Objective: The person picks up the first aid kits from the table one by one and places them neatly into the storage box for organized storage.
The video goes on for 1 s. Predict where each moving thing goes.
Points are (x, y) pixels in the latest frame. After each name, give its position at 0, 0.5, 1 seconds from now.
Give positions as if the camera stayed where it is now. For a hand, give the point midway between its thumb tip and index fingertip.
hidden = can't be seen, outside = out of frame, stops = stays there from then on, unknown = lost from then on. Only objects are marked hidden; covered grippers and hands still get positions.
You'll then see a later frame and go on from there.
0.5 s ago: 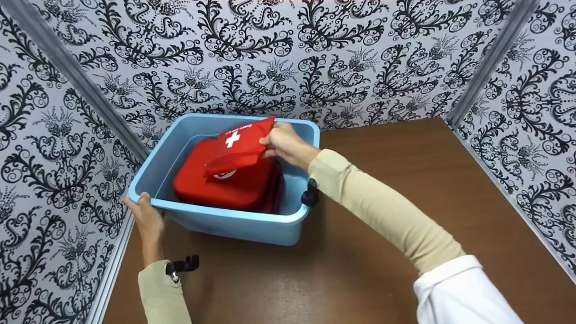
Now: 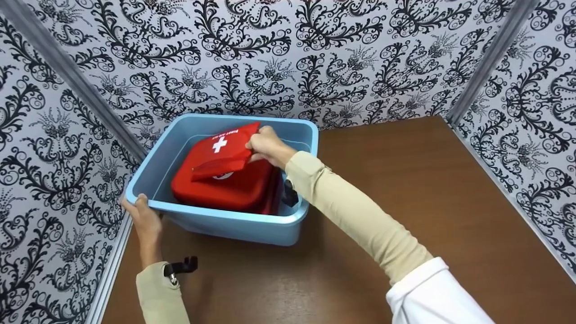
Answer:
small red first aid pouch with white cross: (225, 152) (222, 161) (220, 163)
right hand: (247, 147) (252, 164) (254, 159)

